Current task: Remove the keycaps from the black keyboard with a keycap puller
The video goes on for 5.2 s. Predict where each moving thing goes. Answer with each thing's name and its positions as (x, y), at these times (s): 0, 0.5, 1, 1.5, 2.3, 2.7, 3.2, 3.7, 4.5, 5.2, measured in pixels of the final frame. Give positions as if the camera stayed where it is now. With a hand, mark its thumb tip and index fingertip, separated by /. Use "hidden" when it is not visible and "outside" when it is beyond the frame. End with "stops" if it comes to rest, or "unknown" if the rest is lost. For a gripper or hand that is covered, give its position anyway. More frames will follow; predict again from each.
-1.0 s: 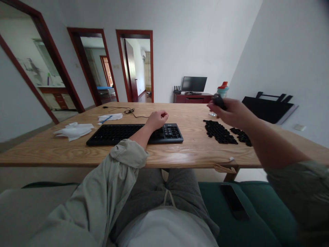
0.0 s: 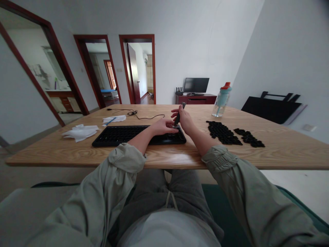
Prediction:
left hand: (179, 132)/(177, 130) (176, 129)/(175, 128) (175, 128)/(174, 128) (176, 132)/(176, 127) (174, 130)/(174, 123) (166, 124)/(167, 122) (166, 126)/(166, 125) (167, 129)/(167, 127) (166, 129)/(168, 129) (165, 120)/(165, 120)
right hand: (181, 104)/(172, 113) (182, 104)/(173, 113) (183, 105)/(178, 116) (181, 105)/(177, 117) (181, 105)/(179, 118) (176, 110)/(180, 117) (176, 111)/(179, 116) (174, 112)/(177, 117) (172, 114)/(175, 119) (175, 117)/(176, 117)

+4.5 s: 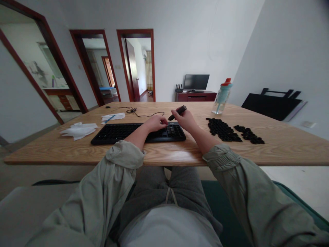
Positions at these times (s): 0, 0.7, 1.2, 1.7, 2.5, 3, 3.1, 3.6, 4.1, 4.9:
left hand: (165, 126)/(167, 126) (164, 117)/(164, 117) (165, 117)/(164, 117) (166, 122)/(166, 122) (166, 126)/(168, 126) stops
right hand: (172, 111)/(174, 116) (174, 114)/(176, 114) (175, 108)/(179, 119) (174, 109)/(176, 119) (168, 113)/(175, 122) (169, 115)/(173, 122) (170, 114)/(172, 120) (169, 114)/(174, 124) (171, 119)/(173, 121) (172, 117)/(172, 118)

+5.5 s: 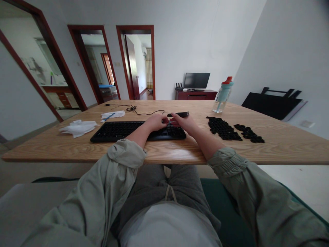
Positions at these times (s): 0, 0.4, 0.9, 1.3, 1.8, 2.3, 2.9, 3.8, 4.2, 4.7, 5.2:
black keycap puller tool: (179, 115) (178, 117) (177, 115) (174, 110) (173, 108) (171, 106) (169, 105) (181, 98) (188, 100) stops
left hand: (165, 125)/(168, 125) (165, 125)/(167, 124) (165, 124)/(166, 121) (164, 118)/(165, 114) (168, 121)/(168, 120) (167, 123)/(167, 123) (167, 126)/(166, 125) (165, 125)/(168, 124) (174, 123)/(172, 114) (165, 121)/(167, 120) (165, 131)/(165, 130)
right hand: (171, 114)/(171, 117) (170, 115)/(170, 119) (171, 115)/(171, 116) (168, 110)/(169, 115) (166, 106)/(171, 114) (163, 104)/(165, 112) (164, 102)/(164, 110) (173, 93)/(173, 102) (183, 94)/(183, 104) stops

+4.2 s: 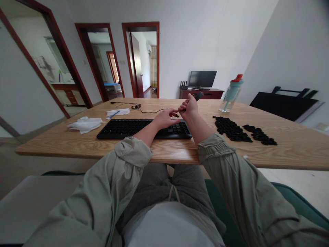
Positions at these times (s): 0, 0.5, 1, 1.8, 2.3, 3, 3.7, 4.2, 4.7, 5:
black keycap puller tool: (195, 98) (197, 98) (197, 98) (170, 105) (171, 104) (214, 92) (231, 85) (246, 79) (188, 103) (185, 106)
left hand: (180, 121)/(178, 113) (171, 120)/(172, 118) (171, 129)/(170, 128) (166, 102)/(164, 104) (168, 102)/(166, 102) (168, 106)/(169, 105) (169, 111)/(170, 109) (169, 112)/(170, 110) (171, 116)/(172, 116) (174, 119)/(174, 119)
right hand: (190, 92)/(189, 102) (192, 90)/(191, 102) (192, 91)/(192, 103) (165, 107)/(164, 105) (166, 106)/(164, 104) (210, 102)/(214, 100) unknown

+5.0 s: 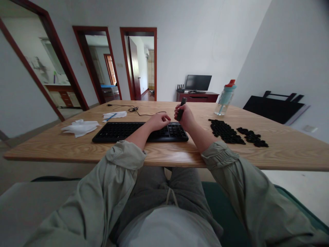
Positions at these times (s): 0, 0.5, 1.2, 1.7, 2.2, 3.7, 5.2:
left hand: (171, 123)/(171, 122) (174, 128)/(174, 128) (173, 128)/(174, 128) (173, 127)/(174, 128) (173, 128)/(172, 129) (168, 127)/(170, 127) (173, 128)/(171, 125)
right hand: (179, 108)/(178, 108) (179, 104)/(177, 110) (181, 103)/(181, 113) (183, 105)/(184, 114) (175, 113)/(178, 119) (169, 107)/(173, 116) (170, 107)/(173, 117)

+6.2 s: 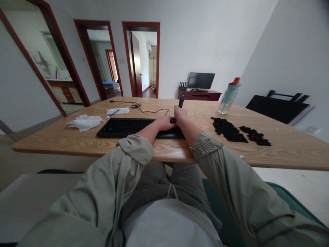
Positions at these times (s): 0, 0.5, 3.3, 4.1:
black keycap puller tool: (180, 104) (193, 102) hidden (225, 78)
left hand: (177, 125)/(176, 123) (178, 122)/(178, 117) unknown
right hand: (174, 106)/(175, 108) (184, 100)/(187, 106) unknown

